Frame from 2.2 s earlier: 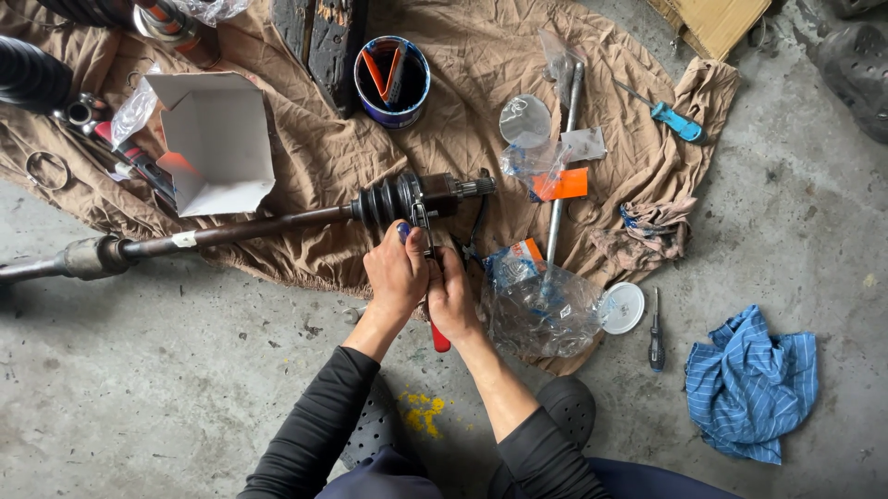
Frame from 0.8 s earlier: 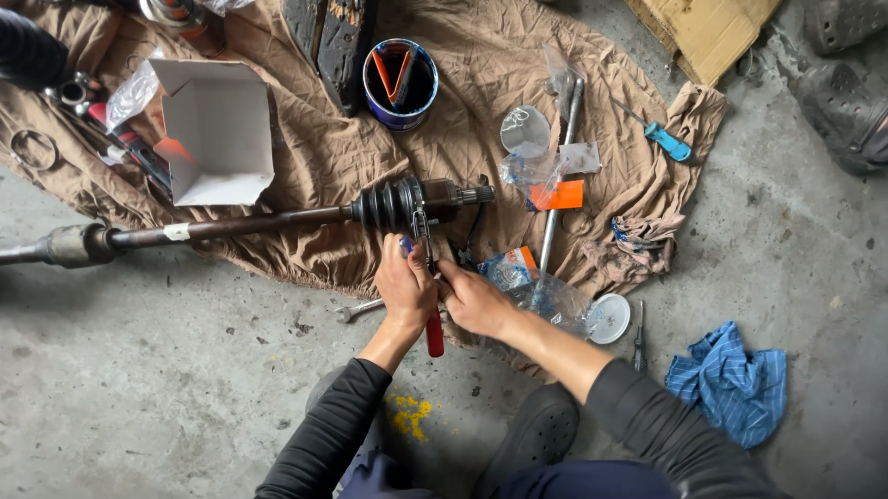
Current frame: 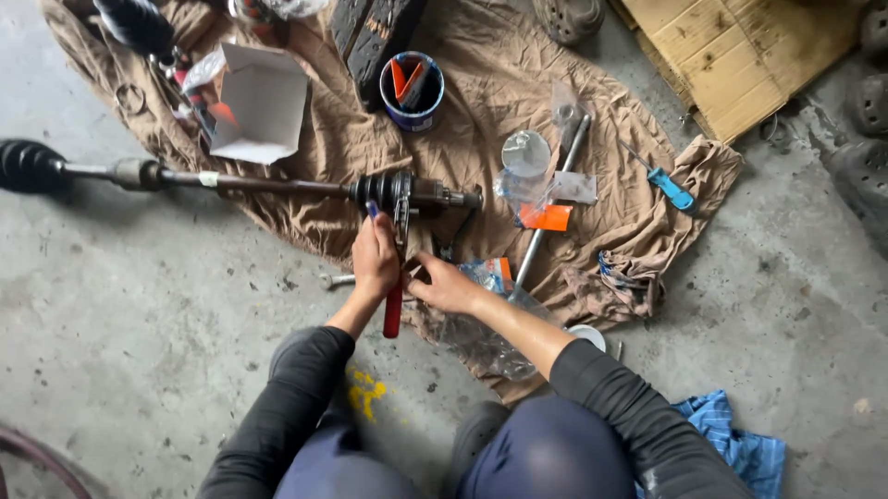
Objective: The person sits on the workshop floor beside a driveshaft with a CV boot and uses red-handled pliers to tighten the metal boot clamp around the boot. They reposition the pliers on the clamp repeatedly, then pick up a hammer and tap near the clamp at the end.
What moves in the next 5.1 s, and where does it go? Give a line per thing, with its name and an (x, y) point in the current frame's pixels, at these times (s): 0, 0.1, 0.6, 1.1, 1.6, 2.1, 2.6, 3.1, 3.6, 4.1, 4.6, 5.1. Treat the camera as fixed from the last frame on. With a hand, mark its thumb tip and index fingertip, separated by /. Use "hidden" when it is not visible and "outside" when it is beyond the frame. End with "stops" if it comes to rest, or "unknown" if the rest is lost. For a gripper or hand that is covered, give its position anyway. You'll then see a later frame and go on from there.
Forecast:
red-handled clamp pliers: (397, 270) (399, 266) (402, 270) (395, 270) (396, 268) (396, 260) (399, 260) (400, 265) (405, 267) (398, 257) stops
left hand: (382, 216)/(391, 230) (381, 209)/(391, 225) (383, 214)/(389, 220) (380, 204)/(386, 218) (381, 198)/(389, 210) (386, 194)/(389, 206) (375, 209)/(390, 226) (379, 216)/(394, 230) (386, 208)/(406, 226) (378, 203)/(397, 218) (380, 201)/(398, 219) (381, 218)/(401, 231)
right hand: (408, 281)/(411, 261) (410, 293)/(411, 270) (398, 298)/(394, 275) (392, 295)/(390, 269) (392, 285)/(390, 264) (402, 250)/(392, 253) (401, 243)/(401, 226) (401, 250)/(401, 232) (421, 260)/(415, 263) (462, 215)/(463, 211) (464, 198)/(466, 191) (397, 211)/(417, 170)

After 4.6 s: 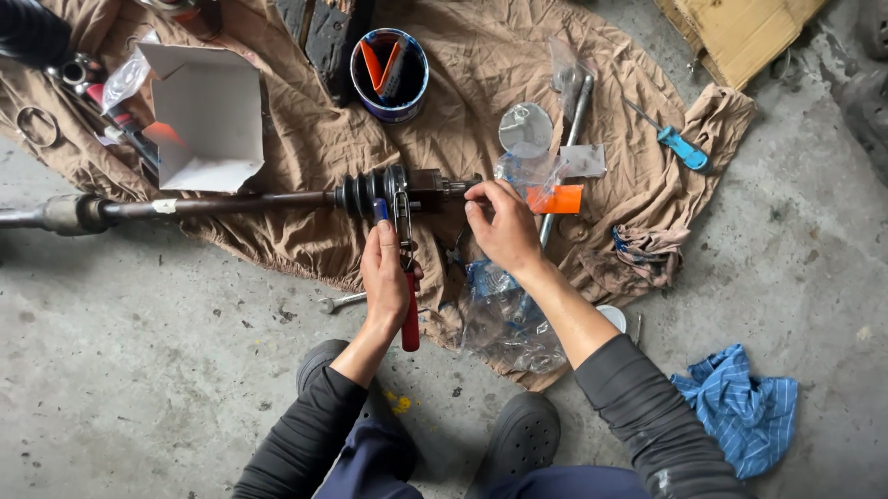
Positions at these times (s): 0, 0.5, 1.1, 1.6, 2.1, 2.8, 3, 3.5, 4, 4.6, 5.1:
left hand: (380, 225)/(402, 239) (383, 238)/(405, 248) (385, 240)/(405, 248) (405, 257)/(403, 238) (407, 262)/(397, 228) (398, 259)/(396, 229) (396, 260)/(396, 230) (385, 225)/(396, 234) (384, 231)/(401, 241) (391, 237)/(396, 242) (406, 246)/(393, 223)
right hand: (468, 206)/(470, 198) (403, 248)/(418, 197) (386, 270)/(390, 249) (402, 296)/(412, 264) (415, 280)/(415, 265) (410, 271)/(398, 264) (406, 271)/(398, 261) (407, 273)/(399, 258) (406, 272)/(400, 260) (407, 275)/(404, 256) (420, 271)/(408, 257)

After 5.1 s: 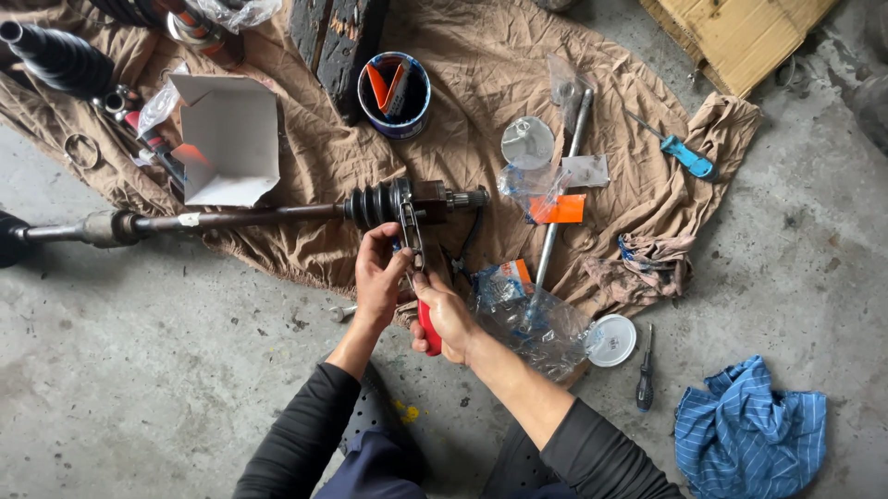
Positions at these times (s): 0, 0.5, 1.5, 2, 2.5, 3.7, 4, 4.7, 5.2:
black-handled screwdriver: (647, 373) (647, 373) (647, 373) (647, 373) (712, 367) (413, 232) (410, 231) (395, 233) (391, 229)
left hand: (406, 255)/(394, 233) (402, 241)/(395, 228) (420, 244)/(430, 247) (391, 240)/(403, 248) (396, 242)/(406, 245) (400, 244)/(410, 238) (402, 245)/(412, 240) (404, 244)/(412, 240) (402, 250)/(413, 250)
right hand: (418, 278)/(408, 266) (416, 277)/(403, 274) (435, 298)/(448, 284) (667, 361)/(685, 339) (705, 381)/(718, 357) (429, 242)/(425, 223) (424, 241)/(421, 222) (416, 249)/(418, 241) (415, 246)/(418, 237)

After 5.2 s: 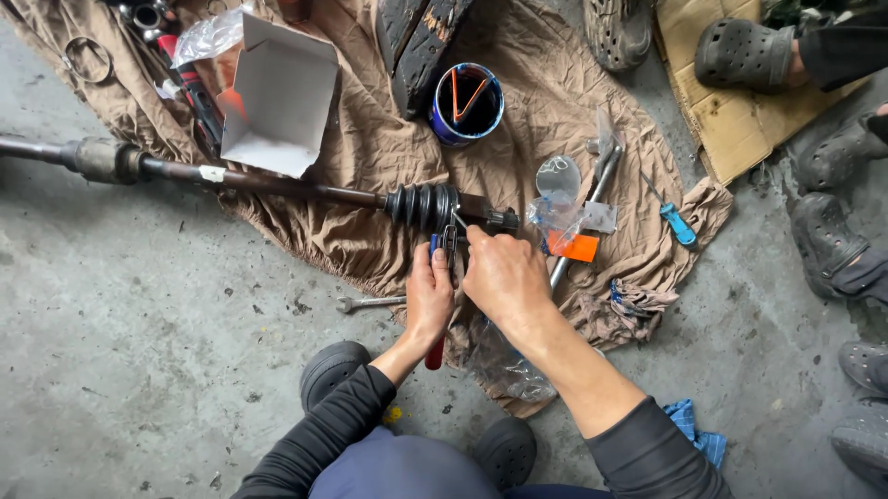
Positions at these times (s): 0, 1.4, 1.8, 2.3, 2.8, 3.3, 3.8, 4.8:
red-handled clamp pliers: (443, 298) (444, 303) (445, 305) (443, 308) (437, 319) (433, 322) (433, 320) (422, 312)
black-handled screwdriver: (470, 233) (465, 247) (467, 246) (468, 249) (463, 261) (470, 268) (477, 272) (478, 286)
left hand: (440, 250)/(444, 251) (445, 264)/(443, 264) (445, 263)/(440, 266) (440, 265)/(437, 270) (430, 270)/(429, 278) (426, 273)/(427, 285) (430, 276)/(428, 286) (420, 264)/(424, 277)
right hand: (475, 253)/(476, 243) (440, 269)/(468, 242) (441, 267)/(470, 237) (454, 271)/(470, 239) (468, 265)/(462, 257) (473, 278)/(462, 247) (469, 283)/(464, 253) (472, 292)/(461, 261)

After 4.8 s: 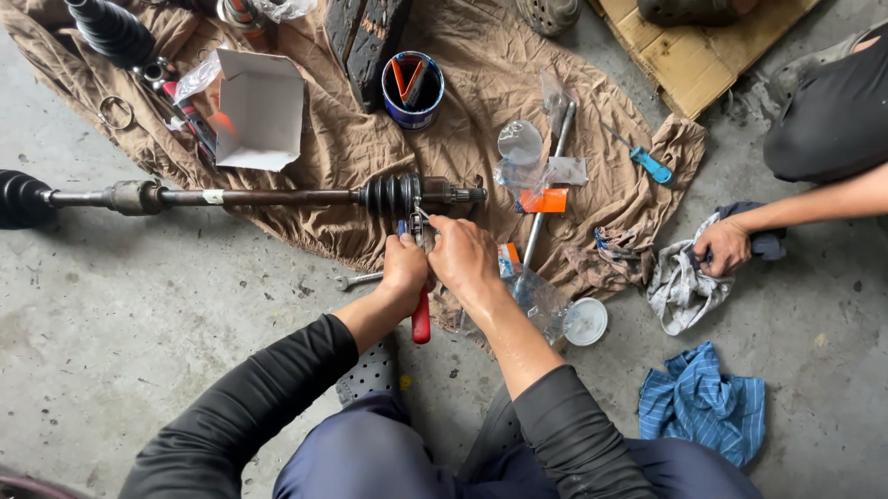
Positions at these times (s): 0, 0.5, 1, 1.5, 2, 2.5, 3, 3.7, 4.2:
red-handled clamp pliers: (418, 277) (406, 275) (397, 271) (373, 250) (371, 265) (362, 254) (360, 243) (367, 229) (384, 208)
black-handled screwdriver: (433, 222) (451, 224) (444, 215) (442, 219) (464, 229) (485, 239) stops
driveshaft with CV boots: (255, 198) (255, 198) (255, 198) (255, 198) (255, 198) (250, 187) (262, 187) (258, 178) (252, 178)
left hand: (408, 232)/(416, 245) (400, 236)/(410, 256) (402, 237)/(409, 254) (383, 230)/(389, 230) (381, 239)/(385, 241) (379, 232)/(383, 232) (374, 228)/(388, 229) (377, 220)/(387, 221) (380, 171)/(399, 197)
right hand: (446, 241)/(435, 216) (466, 239)/(447, 218) (448, 223)/(437, 212) (456, 234)/(438, 220) (431, 221)/(426, 197) (397, 224)/(394, 190) (397, 227)/(394, 168) (389, 209)/(384, 184) (385, 209)/(385, 182)

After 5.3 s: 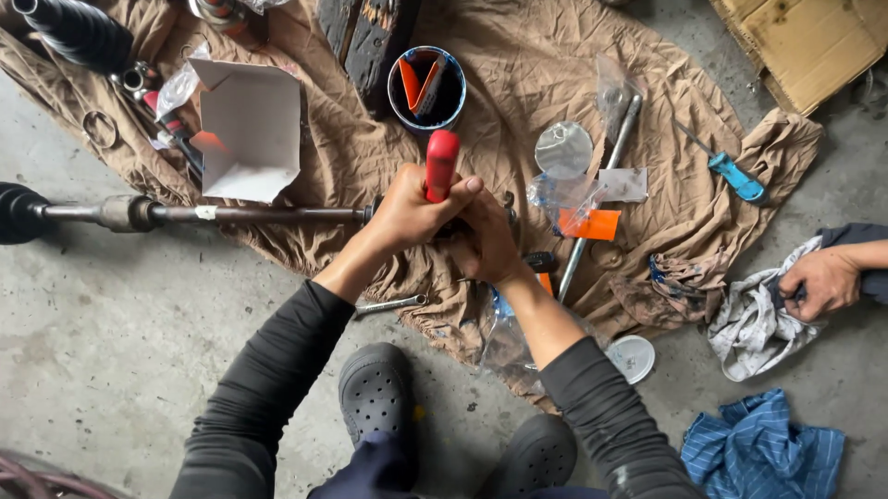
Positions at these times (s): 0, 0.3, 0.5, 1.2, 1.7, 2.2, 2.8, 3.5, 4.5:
red-handled clamp pliers: (438, 180) (414, 146) (422, 136) (418, 120) (424, 114) (451, 117) (438, 145) (452, 151) (450, 154)
long steel ratchet wrench: (598, 197) (598, 197) (598, 197) (598, 197) (598, 197) (598, 197) (598, 197) (637, 220) (490, 311)
driveshaft with CV boots: (253, 215) (259, 212) (256, 213) (255, 212) (275, 191) (266, 207) (278, 231) stops
left hand: (476, 185)/(469, 208) (452, 138)/(438, 178) (458, 139)/(444, 176) (435, 123)/(434, 148) (442, 116)/(439, 134) (461, 115)/(454, 133) (460, 153)/(455, 175) (474, 157)/(466, 173) (471, 156)/(466, 174)
right hand: (452, 237)/(435, 201) (423, 247)/(452, 190) (413, 249)/(446, 195) (413, 238)/(436, 187) (416, 228)/(439, 180) (430, 234)/(456, 193) (454, 264)/(482, 219) (617, 289)/(619, 300) (488, 376)/(479, 405)

